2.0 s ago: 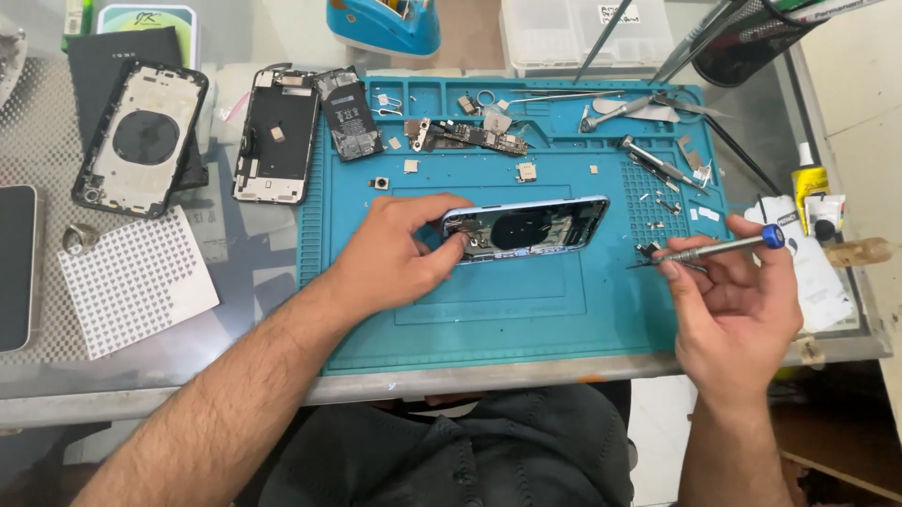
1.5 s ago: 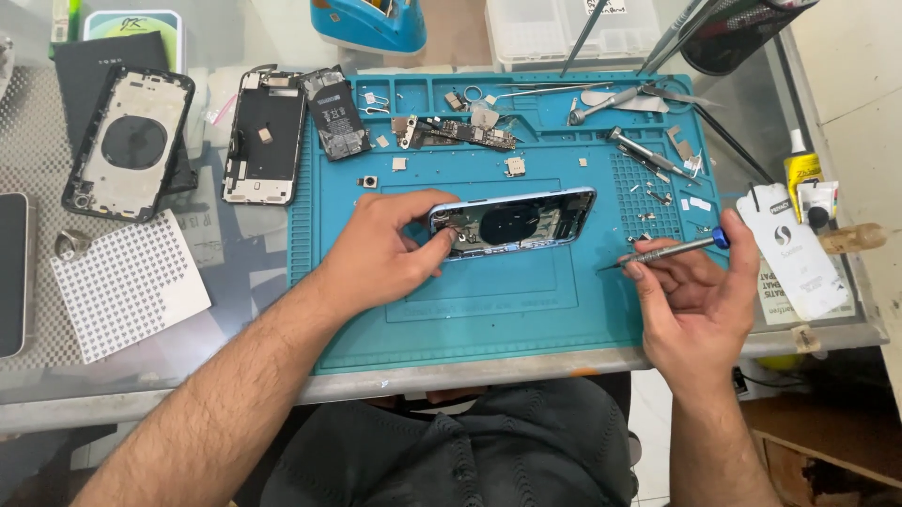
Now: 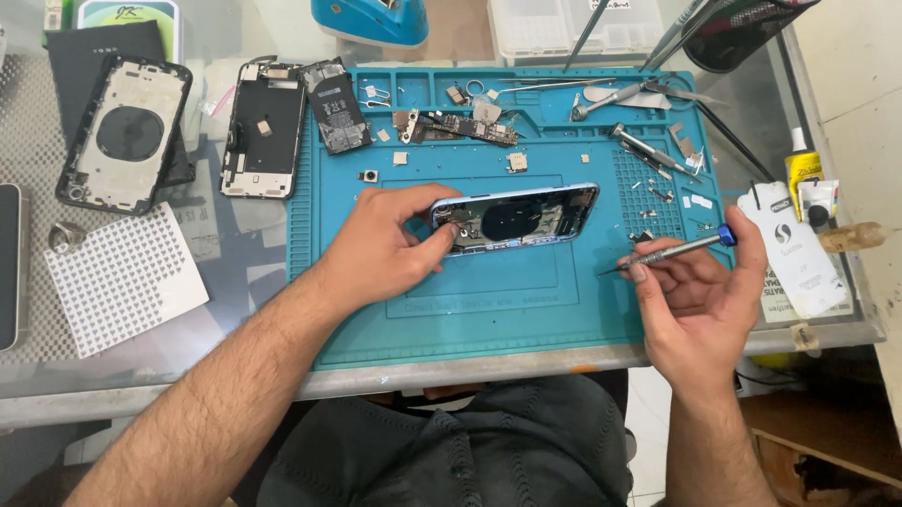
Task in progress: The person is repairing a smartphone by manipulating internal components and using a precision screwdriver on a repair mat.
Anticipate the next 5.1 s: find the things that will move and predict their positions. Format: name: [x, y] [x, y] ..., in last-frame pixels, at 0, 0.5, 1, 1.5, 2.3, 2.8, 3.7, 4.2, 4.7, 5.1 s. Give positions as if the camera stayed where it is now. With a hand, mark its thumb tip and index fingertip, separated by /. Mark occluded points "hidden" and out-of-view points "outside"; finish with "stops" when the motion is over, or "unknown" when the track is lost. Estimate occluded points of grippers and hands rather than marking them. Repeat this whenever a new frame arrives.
precision screwdriver with blue cap: [671, 251] [635, 237] [637, 241] [636, 241] [493, 219] [483, 218] [500, 220] [500, 217] [486, 223] [484, 223]
right hand: [640, 268]/[727, 212] [608, 258]/[681, 198] [611, 259]/[683, 202] [611, 261]/[682, 204] [475, 245]/[507, 174] [466, 242]/[494, 177] [480, 252]/[517, 172] [480, 242]/[517, 172] [469, 245]/[499, 188] [465, 244]/[496, 184]

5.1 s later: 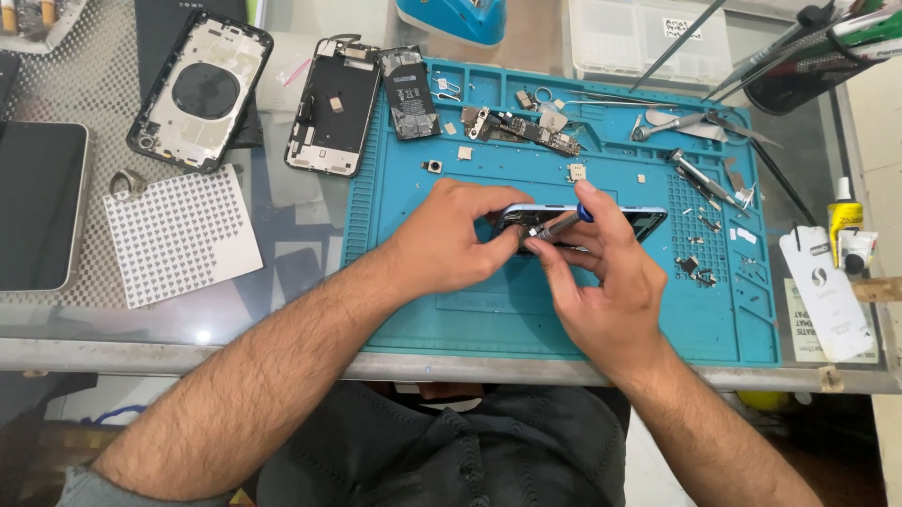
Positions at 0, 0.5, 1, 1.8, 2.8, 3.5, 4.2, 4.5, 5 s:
light blue open phone housing: [582, 230] [581, 229] [583, 229] [589, 229] [585, 231] [585, 228] [586, 200] [615, 208] [655, 271]
precision screwdriver with blue cap: [560, 225] [551, 223] [557, 212] [556, 207] [558, 205] [554, 208] [797, 237] [753, 268] [797, 335]
left hand: [523, 229]/[540, 226] [520, 230]/[542, 220] [525, 231]/[542, 210] [524, 232]/[550, 212] [523, 232]/[548, 210] [521, 231]/[548, 208] [516, 209]/[541, 200] [517, 229]/[541, 203] [515, 275]/[549, 262]
right hand: [533, 244]/[584, 188] [532, 241]/[565, 189] [549, 223]/[556, 181] [561, 220]/[555, 177] [557, 218]/[561, 178] [558, 214]/[554, 173] [829, 229]/outside [735, 257]/[749, 201] [762, 294]/[723, 318]

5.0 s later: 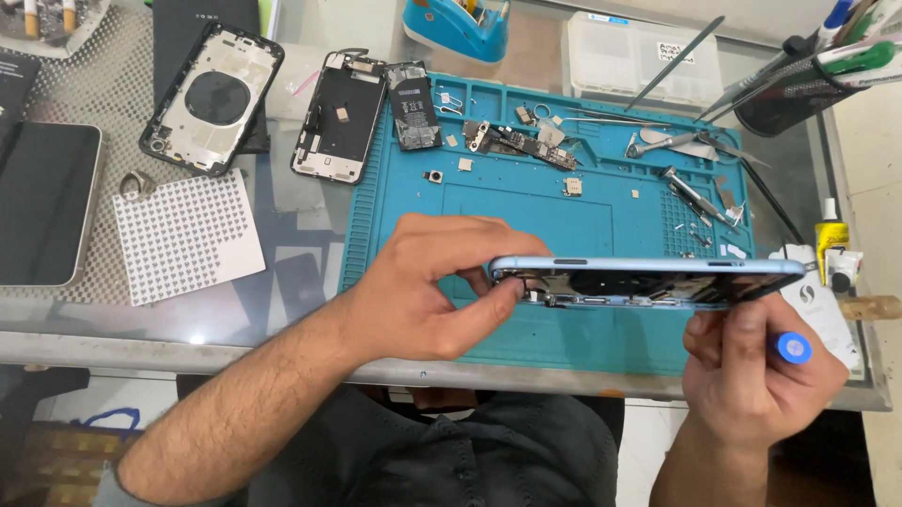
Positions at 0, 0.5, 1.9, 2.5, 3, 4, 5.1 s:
light blue open phone housing: [648, 282] [655, 301] [592, 238] [599, 242] [603, 247] [608, 251] [588, 240]
precision screwdriver with blue cap: [784, 346] [794, 375] [678, 362] [576, 362] [580, 363] [569, 370] [675, 293]
left hand: [514, 281]/[547, 269] [513, 285]/[549, 275] [521, 262]/[545, 226] [523, 265]/[553, 231] [525, 267]/[553, 230] [530, 274]/[561, 245] [526, 247]/[542, 217]
right hand: [750, 306]/[714, 329] [762, 329]/[729, 356] [619, 304]/[633, 294] [543, 307]/[537, 295] [539, 308]/[543, 292] [548, 307]/[536, 295] [655, 294]/[651, 281]

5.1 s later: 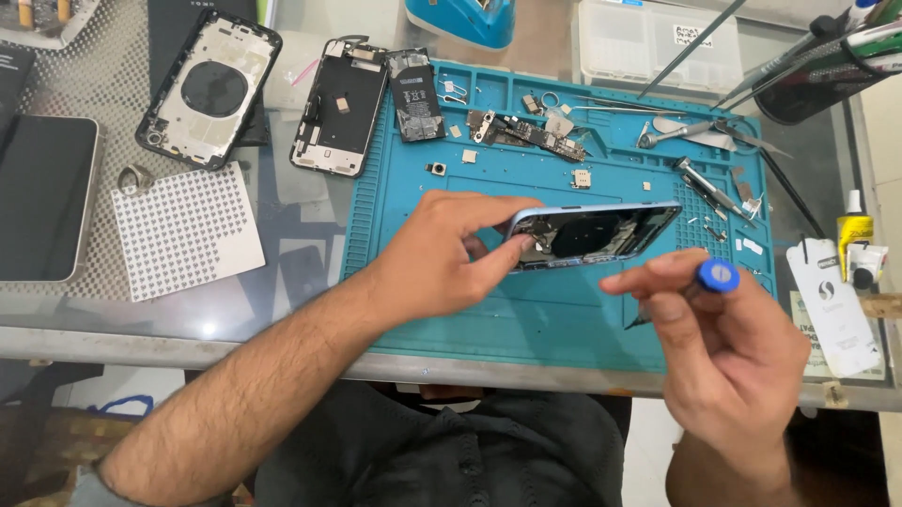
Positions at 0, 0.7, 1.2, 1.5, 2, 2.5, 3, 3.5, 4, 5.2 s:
light blue open phone housing: [592, 235] [584, 241] [581, 238] [579, 233] [577, 233] [546, 244] [532, 297] [532, 257] [517, 238] [516, 253]
precision screwdriver with blue cap: [684, 293] [576, 226] [544, 231] [549, 237] [566, 229] [664, 186] [592, 243] [604, 219] [603, 206] [604, 209]
left hand: [528, 242]/[544, 212] [521, 235]/[543, 225] [512, 231]/[529, 234] [512, 227]/[526, 231] [512, 226]/[523, 233] [511, 219]/[475, 232] [510, 251]/[526, 247] [523, 211]/[533, 213] [527, 186]/[531, 229] [532, 190]/[478, 250]
right hand: [662, 293]/[658, 279] [553, 249]/[609, 164] [529, 247]/[555, 215] [527, 243]/[557, 213] [538, 238]/[582, 190] [622, 186]/[613, 172] [555, 249]/[551, 270] [567, 211]/[575, 251] [562, 198]/[555, 213] [565, 212]/[561, 221]

